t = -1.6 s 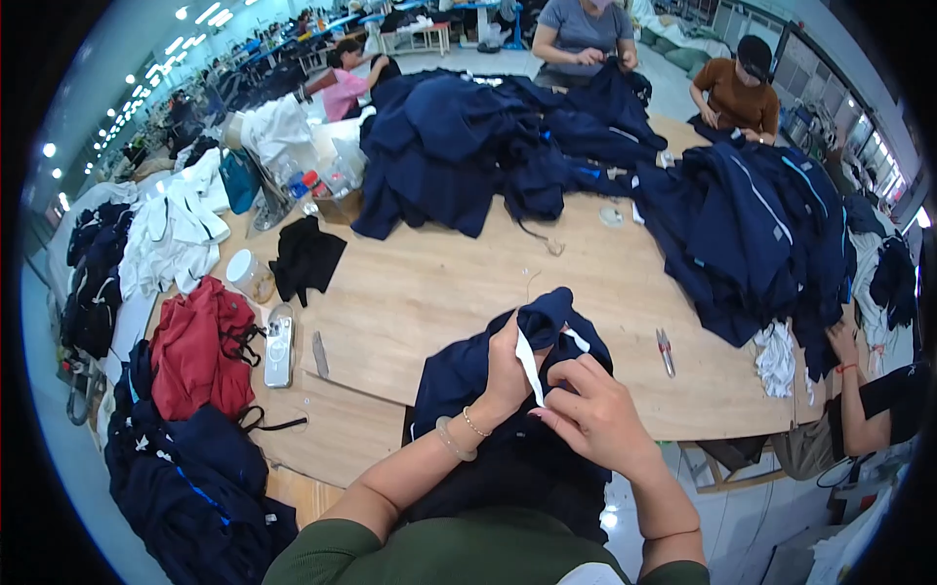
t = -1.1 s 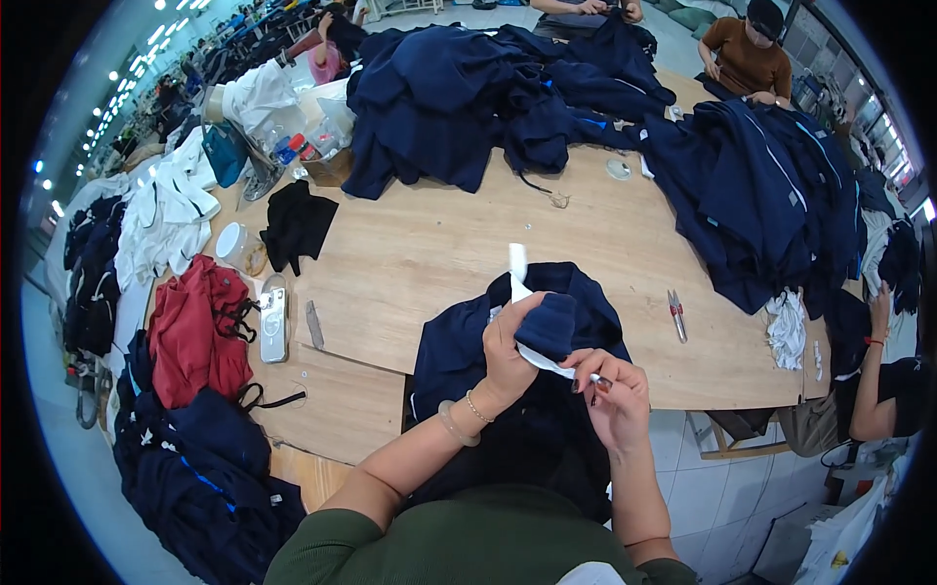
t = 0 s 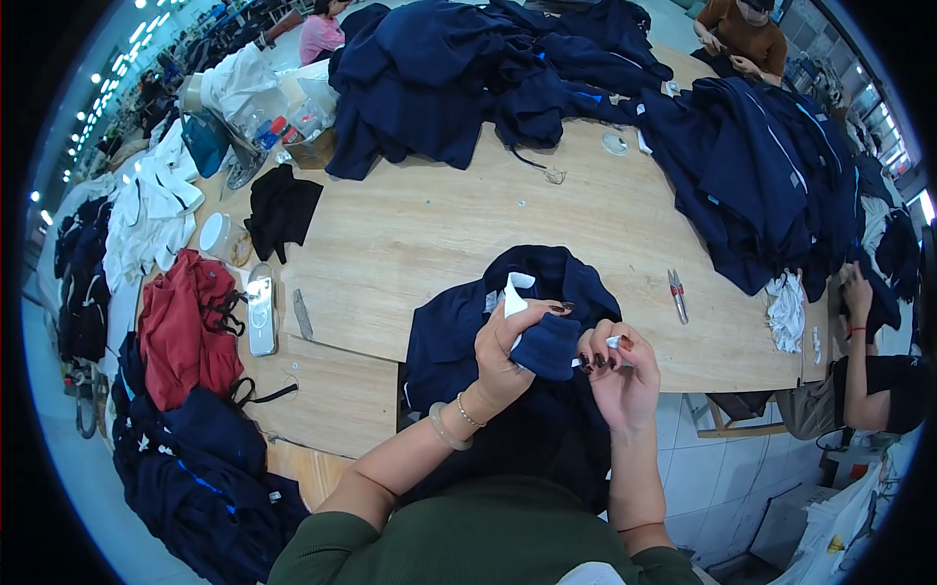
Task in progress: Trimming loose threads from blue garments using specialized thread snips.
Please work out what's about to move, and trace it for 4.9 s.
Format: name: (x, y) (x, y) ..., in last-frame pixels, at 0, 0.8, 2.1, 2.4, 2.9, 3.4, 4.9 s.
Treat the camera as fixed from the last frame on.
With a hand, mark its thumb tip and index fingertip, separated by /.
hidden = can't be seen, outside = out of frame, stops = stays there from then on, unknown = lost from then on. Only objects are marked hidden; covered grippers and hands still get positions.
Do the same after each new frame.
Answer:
navy jacket: (498, 322) (510, 322) (519, 328) (523, 323) (530, 328) stops
white fabric strip: (517, 300) (556, 308) (578, 332) (586, 285) (555, 302) (563, 352) (561, 352)
left hand: (554, 331)/(548, 312) (565, 357)/(590, 342) (550, 322)/(544, 305) (566, 350)/(567, 316) (511, 274)/(519, 289) (533, 319)/(552, 336) (524, 316)/(539, 317)
right hand: (627, 343)/(618, 366) (560, 316)/(560, 330) (591, 331)/(594, 328) (592, 295)/(594, 289) (587, 298)/(580, 297) (636, 307)/(625, 324) (560, 345)/(548, 346)

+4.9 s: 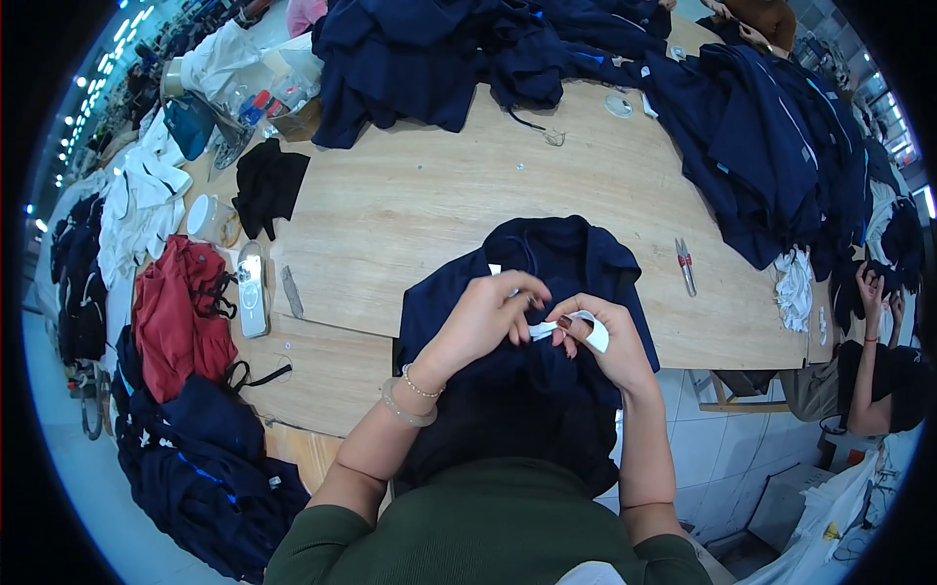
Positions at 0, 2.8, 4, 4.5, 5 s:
navy jacket: (534, 300) (110, 478) (182, 484) stops
white fabric strip: (564, 325) hidden hidden (198, 518) (198, 518)
navy shorts with white trim: hidden hidden (489, 50) outside (504, 48)
left hand: (523, 286)/(540, 288) (152, 474)/(147, 490) (515, 50)/(510, 32) unknown
right hand: (562, 317)/(550, 319) (704, 265)/(696, 257) (669, 273)/(689, 259) (680, 277)/(692, 262) (530, 54)/(527, 56)

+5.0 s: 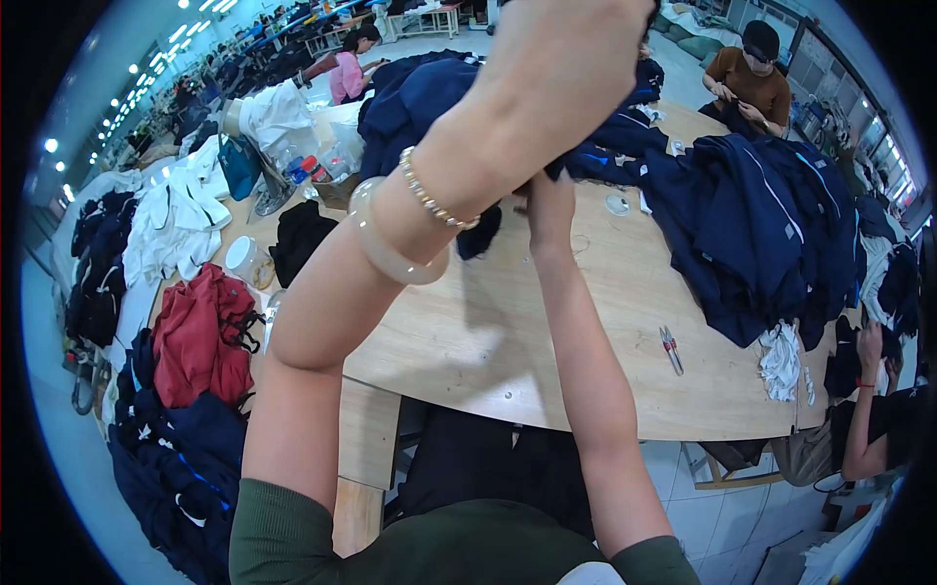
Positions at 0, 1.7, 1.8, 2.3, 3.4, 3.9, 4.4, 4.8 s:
navy shorts with white trim: (505, 168) (541, 252) (539, 251) (585, 287) (394, 281) (448, 236) (434, 343) (518, 386)
left hand: (604, 12)/outside (355, 187)/(356, 188) (347, 181)/(346, 187) (564, 263)/(576, 222) (343, 169)/(331, 177) (151, 203)/(168, 152) (122, 313)/(145, 254) (425, 382)/(417, 385)
right hand: (530, 164)/(528, 164) (744, 219)/(753, 216) (747, 215)/(755, 211) (667, 196)/(674, 189) (487, 315)/(480, 295) (880, 199)/(871, 176) (915, 215)/(885, 187) (610, 294)/(609, 285)

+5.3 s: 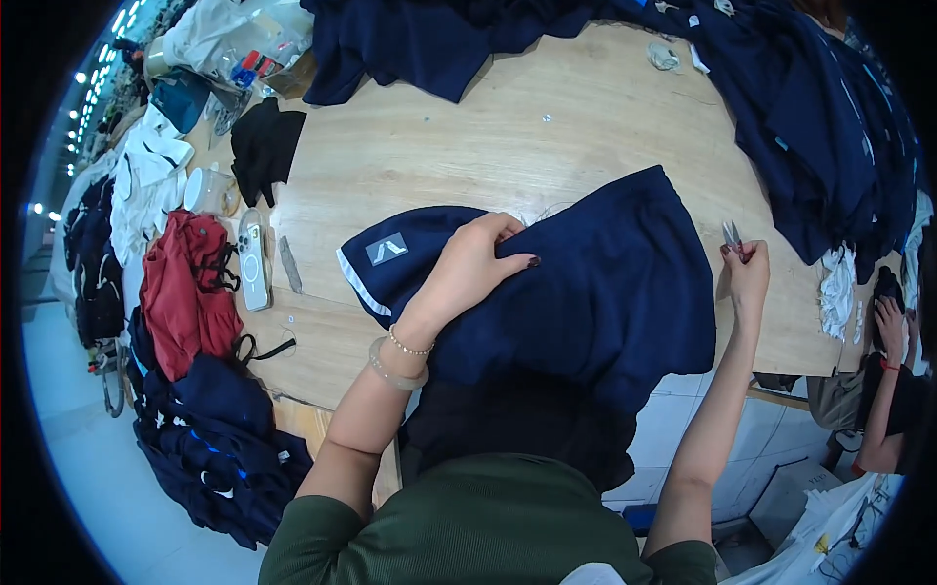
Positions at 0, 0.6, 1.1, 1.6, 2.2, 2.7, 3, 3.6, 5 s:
red-handled thread snips: (735, 243) (607, 231) (642, 237) (644, 230) (638, 245) (621, 246) (627, 247) (654, 237) (651, 215)
left hand: (527, 257)/(518, 240) (577, 286)/(572, 201) (555, 245)/(527, 178) (561, 242)/(540, 185) (559, 244)/(541, 188) (561, 244)/(541, 189) (562, 245)/(542, 189) (565, 264)/(549, 177) (551, 249)/(561, 202)
right hand: (731, 244)/(741, 250) (585, 235)/(579, 226) (601, 225)/(601, 211) (594, 226)/(603, 220) (623, 246)/(641, 240) (601, 249)/(628, 240) (608, 249)/(634, 241) (624, 246)/(644, 233) (608, 215)/(606, 219)

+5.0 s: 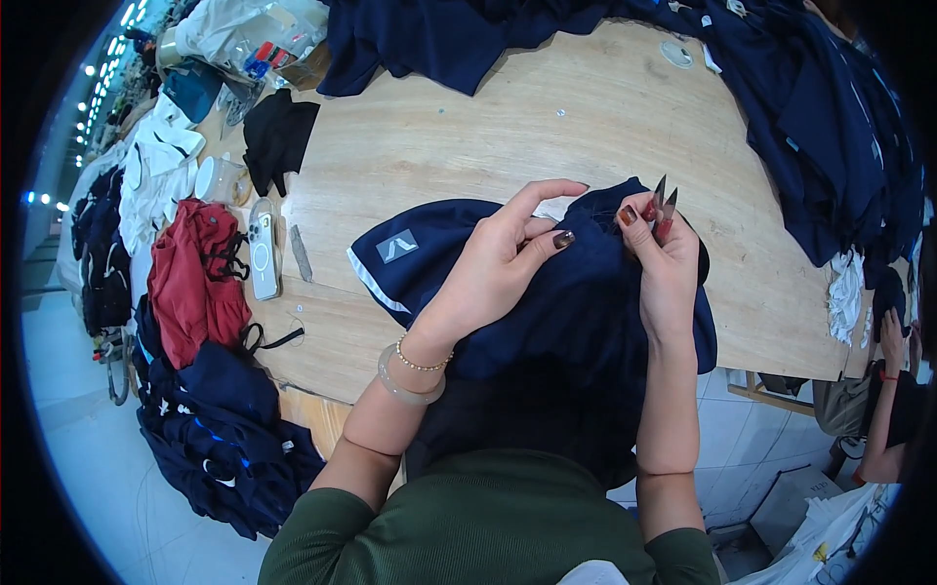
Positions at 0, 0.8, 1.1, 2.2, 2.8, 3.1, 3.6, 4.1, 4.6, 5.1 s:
red-handled thread snips: (662, 211) (737, 241) (643, 252) (619, 253) (619, 252) (717, 233) (678, 229) (614, 251) (689, 220) (647, 265)
left hand: (561, 242)/(571, 195) (543, 233)/(541, 218) (552, 225)/(552, 205) (551, 276)/(571, 198) (550, 277)/(574, 198) (551, 271)/(568, 198) (561, 259)/(551, 180) (571, 254)/(571, 188) (566, 249)/(557, 187) (567, 250)/(558, 188)
right hand: (618, 209)/(616, 213) (712, 235)/(710, 228) (597, 230)/(603, 241) (609, 266)/(632, 242) (607, 268)/(618, 247) (664, 237)/(665, 217) (643, 223)/(647, 222) (594, 246)/(598, 235) (658, 224)/(645, 225) (630, 264)/(642, 253)

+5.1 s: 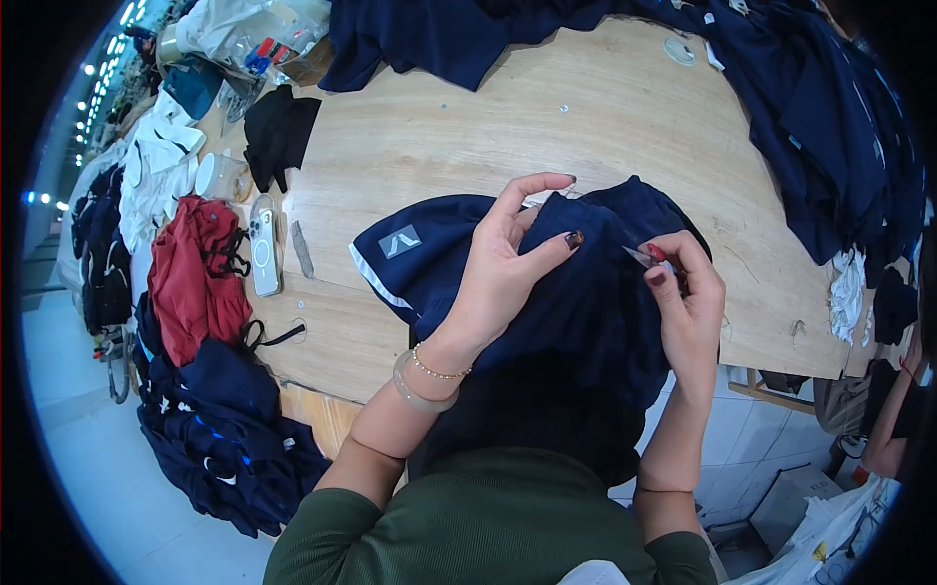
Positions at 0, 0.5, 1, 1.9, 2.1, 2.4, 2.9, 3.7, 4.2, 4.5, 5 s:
navy shorts with white trim: (559, 300) (557, 302) (561, 300) (557, 306) (558, 301) (558, 301) (563, 301) (543, 294) (541, 297) (551, 298) (613, 243)
red-handled thread snips: (654, 262) (635, 252) (679, 243) (619, 245) (695, 225) (661, 250) (687, 241) (641, 225) (628, 235) (642, 212) (880, 182)
left hand: (575, 246)/(566, 184) (578, 254)/(572, 181) (581, 254)/(574, 179) (576, 257)/(574, 182) (579, 256)/(572, 178) (576, 256)/(569, 179) (572, 258)/(569, 179) (524, 233)/(530, 180) (539, 242)/(542, 187) (540, 246)/(545, 157) (457, 234)/(513, 102)
right hand: (637, 260)/(649, 250) (620, 260)/(648, 251) (628, 245)/(643, 222) (616, 236)/(617, 224) (664, 216)/(659, 215) (637, 244)/(633, 222) (643, 226)/(641, 212) (612, 216)/(610, 209) (606, 234)/(603, 224) (600, 217)/(588, 185) (806, 178)/(791, 154)

